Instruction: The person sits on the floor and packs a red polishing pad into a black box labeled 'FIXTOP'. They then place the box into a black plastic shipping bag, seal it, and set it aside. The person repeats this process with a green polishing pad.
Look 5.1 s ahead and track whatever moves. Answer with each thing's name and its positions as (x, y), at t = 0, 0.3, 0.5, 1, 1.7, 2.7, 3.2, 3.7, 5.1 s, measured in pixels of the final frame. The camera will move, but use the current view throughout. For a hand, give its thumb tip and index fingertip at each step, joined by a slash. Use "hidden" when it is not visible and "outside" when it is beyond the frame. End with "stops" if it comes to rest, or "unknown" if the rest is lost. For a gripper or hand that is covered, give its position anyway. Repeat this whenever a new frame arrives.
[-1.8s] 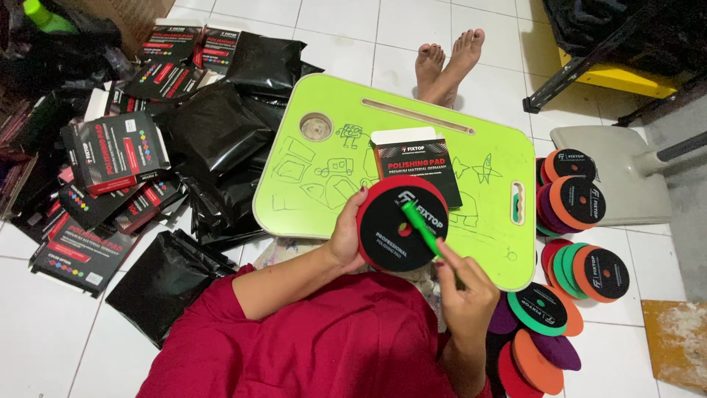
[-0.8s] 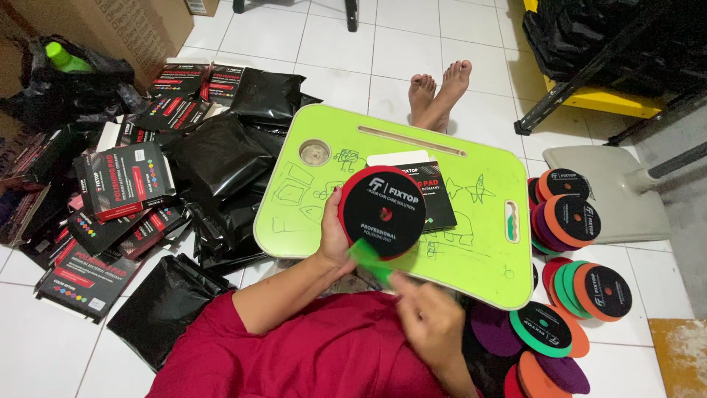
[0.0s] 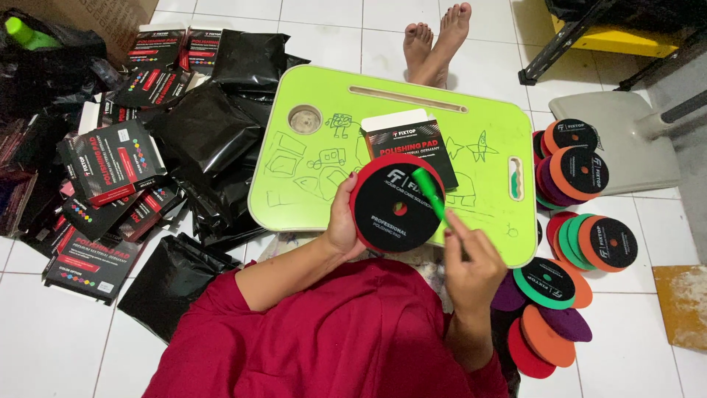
red polishing pad with black backing: (398, 206) (402, 213) (404, 209) (380, 177) (381, 193) (405, 224) (395, 210) (398, 210) (365, 179)
green toothbrush: (441, 210) (445, 200) (417, 212) (385, 215) (420, 196) (404, 208) (445, 198) (369, 215) (465, 190)
left hand: (354, 170)/(390, 172) (363, 175)/(395, 176) (367, 181)/(396, 184) (334, 157)/(364, 155) (341, 162)/(371, 166) (384, 192)/(405, 200) (363, 175)/(392, 181) (363, 179)/(394, 183) (353, 172)/(354, 165)
right hand: (451, 229)/(451, 211) (444, 224)/(443, 203) (422, 235)/(414, 217) (419, 242)/(413, 221) (458, 232)/(458, 213) (426, 245)/(421, 227) (473, 233)/(476, 215) (409, 247)/(402, 229) (478, 210)/(492, 197)

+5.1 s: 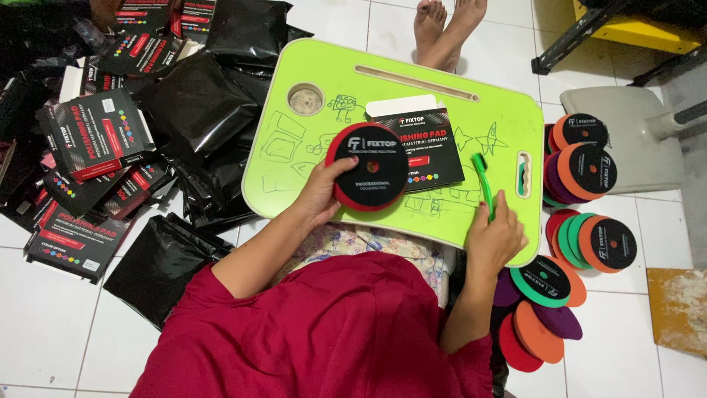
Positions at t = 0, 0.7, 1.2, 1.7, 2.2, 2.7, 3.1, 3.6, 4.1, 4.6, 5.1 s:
red polishing pad with black backing: (369, 167) (429, 162) (425, 207) (434, 179) (410, 183) (396, 186) (374, 181) hidden hidden hidden hidden
black FIXTOP polishing pad box: (419, 149) (403, 144) (387, 168) (390, 186) (391, 199) (384, 202) (390, 186) (362, 176) (337, 172) (334, 175) (328, 169)
left hand: (357, 159)/(358, 151) (390, 155)/(367, 132) (364, 150)/(359, 150) (364, 163)/(366, 171) (350, 174)/(363, 177) (345, 175)/(366, 174) (382, 201)/(376, 156) (350, 137)/(380, 144) (343, 154)/(371, 157) (366, 159)/(397, 160) (377, 159)/(409, 157)
right hand: (485, 206)/(500, 193) (456, 149)/(454, 152) (460, 206)/(458, 189) (464, 208)/(520, 192) (439, 203)/(463, 184) (400, 203)/(414, 183) (390, 190)/(399, 175) (385, 285)/(380, 212) (339, 252)/(341, 257) (345, 246)/(371, 247) (355, 236)/(373, 227)

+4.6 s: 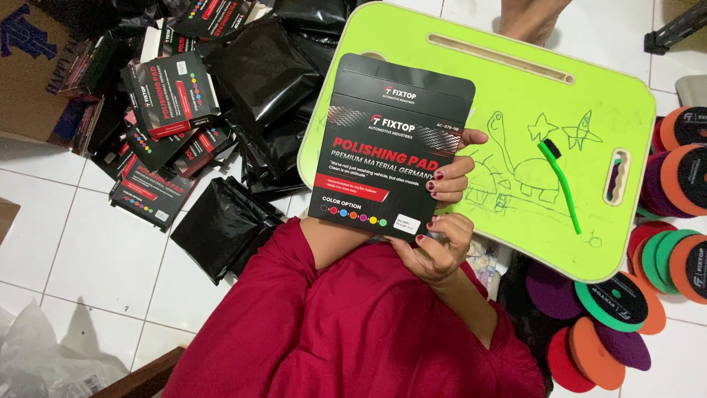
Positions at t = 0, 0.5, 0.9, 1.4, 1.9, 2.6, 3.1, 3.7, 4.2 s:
black FIXTOP polishing pad box: (391, 158) (385, 152) (386, 151) (390, 149) (394, 147) (395, 144) (435, 126) (504, 122) (499, 125)
left hand: (427, 142)/(462, 146) (439, 144)/(478, 145) (438, 145)/(478, 144) (439, 144)/(479, 143) (438, 141)/(478, 143) (427, 142)/(474, 138) (376, 114)/(427, 110) (431, 155)/(434, 108) (428, 154)/(433, 113)
right hand: (393, 235)/(423, 241) (405, 225)/(426, 219) (406, 222)/(427, 216) (408, 221)/(428, 213) (411, 222)/(436, 212) (435, 208)/(449, 197) (465, 201)/(482, 192) (512, 202)/(530, 197) (505, 199)/(530, 193)

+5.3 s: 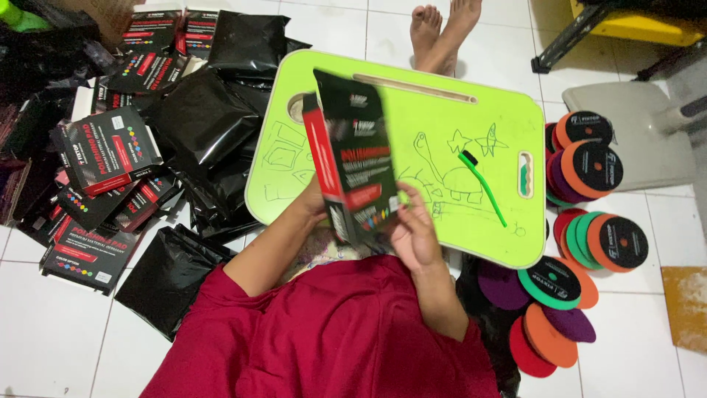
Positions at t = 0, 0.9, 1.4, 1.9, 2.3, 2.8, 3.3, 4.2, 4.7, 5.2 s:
red polishing pad with black backing: hidden (408, 193) (402, 195) (402, 198) (398, 207) (402, 222) hidden hidden hidden hidden
black FIXTOP polishing pad box: (356, 166) (415, 198) (404, 199) (406, 201) (405, 206) (400, 223) (401, 222) (404, 189) (395, 191) (395, 193)
left hand: (346, 162)/(367, 149) (348, 183)/(390, 169) (363, 184)/(382, 169) (364, 175)/(382, 172) (367, 173)/(376, 187) (390, 242)/(393, 199) (398, 236)/(402, 207) (379, 182)/(374, 152) (362, 174)/(366, 165) (360, 177)/(364, 167)
right hand: (399, 205)/(401, 183) (489, 198)/(472, 180) (458, 201)/(462, 189) (479, 195)/(460, 195) (475, 194)/(461, 198) (443, 206)/(443, 205) (413, 213)/(413, 209) (465, 192)/(456, 187) (441, 187)/(441, 179) (441, 194)/(439, 188)

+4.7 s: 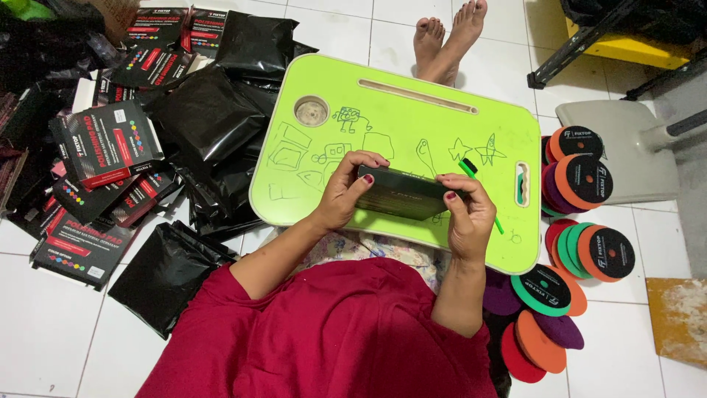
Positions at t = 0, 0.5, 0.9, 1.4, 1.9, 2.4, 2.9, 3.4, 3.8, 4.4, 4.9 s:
left hand: (371, 176)/(376, 168) (369, 179)/(373, 169) (369, 182)/(366, 166) (358, 184)/(370, 169) (350, 180)/(371, 174) (355, 180)/(371, 180) (365, 201)/(374, 181) (366, 200)/(376, 182) (365, 202)/(376, 184) (364, 205)/(370, 169) (365, 207)/(376, 183)
right hand: (447, 192)/(447, 184) (446, 198)/(445, 193) (446, 203)/(443, 197) (446, 205)/(444, 201) (444, 208)/(440, 203) (452, 209)/(438, 204) (455, 210)/(441, 204) (455, 210)/(443, 204) (405, 207)/(406, 199) (373, 194)/(367, 195) (383, 204)/(373, 196)

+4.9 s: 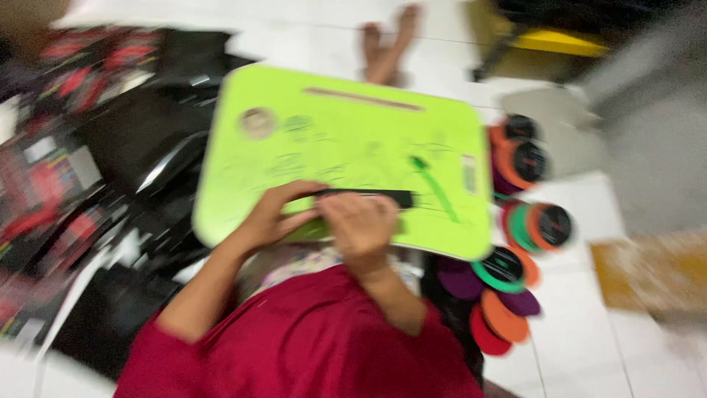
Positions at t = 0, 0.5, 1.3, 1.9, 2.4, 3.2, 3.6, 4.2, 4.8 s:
black FIXTOP polishing pad box: (362, 200) (345, 190) (361, 198) (363, 196) (341, 208) (330, 170) (351, 186) (358, 183) (358, 183)
left hand: (317, 215)/(325, 190) (312, 209)/(319, 191) (325, 214)/(333, 195) (328, 203)/(336, 195) (319, 172)/(318, 166) (342, 149)/(333, 129) (381, 196)/(387, 179) (459, 287)/(462, 285) (455, 294)/(433, 282)
right hand: (332, 210)/(320, 204) (349, 202)/(337, 199) (369, 205)/(370, 202) (385, 200)/(392, 195) (392, 188)/(402, 169) (394, 194)/(413, 168) (421, 223)/(420, 210) (438, 292)/(454, 287) (435, 307)/(437, 297)

